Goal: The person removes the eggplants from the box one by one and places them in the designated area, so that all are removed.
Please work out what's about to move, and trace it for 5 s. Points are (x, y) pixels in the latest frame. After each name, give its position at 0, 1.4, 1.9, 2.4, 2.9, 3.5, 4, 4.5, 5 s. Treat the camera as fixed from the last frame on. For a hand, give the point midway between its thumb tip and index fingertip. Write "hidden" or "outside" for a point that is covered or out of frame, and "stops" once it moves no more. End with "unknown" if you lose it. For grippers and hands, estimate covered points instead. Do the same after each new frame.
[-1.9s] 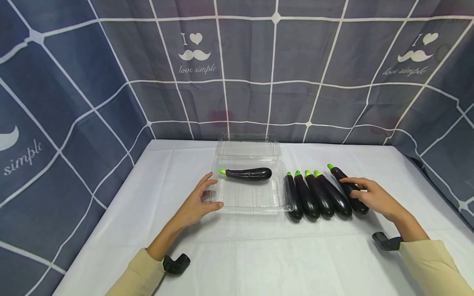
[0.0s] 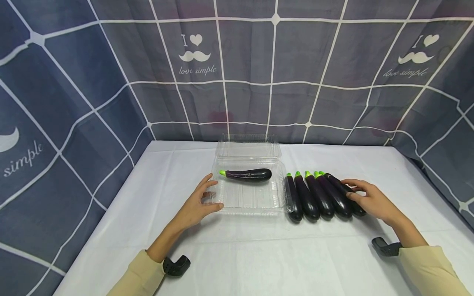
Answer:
dark purple eggplant with green stem: (247, 174) (247, 174) (247, 174) (247, 174) (246, 174) (247, 182) (246, 186) (244, 187) (249, 179)
right hand: (345, 188) (312, 175) (285, 179) (258, 180) (242, 175) (242, 183) (243, 189) (239, 189) (240, 183)

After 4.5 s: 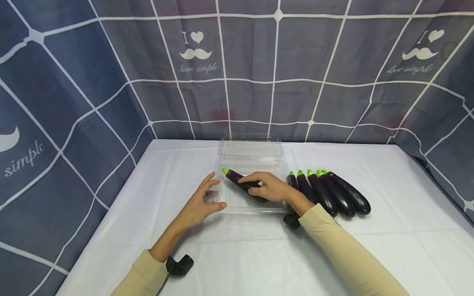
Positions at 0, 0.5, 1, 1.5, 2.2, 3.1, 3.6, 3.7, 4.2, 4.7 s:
dark purple eggplant with green stem: (247, 186) (251, 179) (255, 180) (260, 180) (288, 180) (341, 176) (364, 174) (367, 176) (365, 182) (363, 188)
right hand: (242, 188) (243, 182) (247, 180) (253, 179) (282, 180) (336, 174) (359, 172) (361, 174) (361, 181) (359, 185)

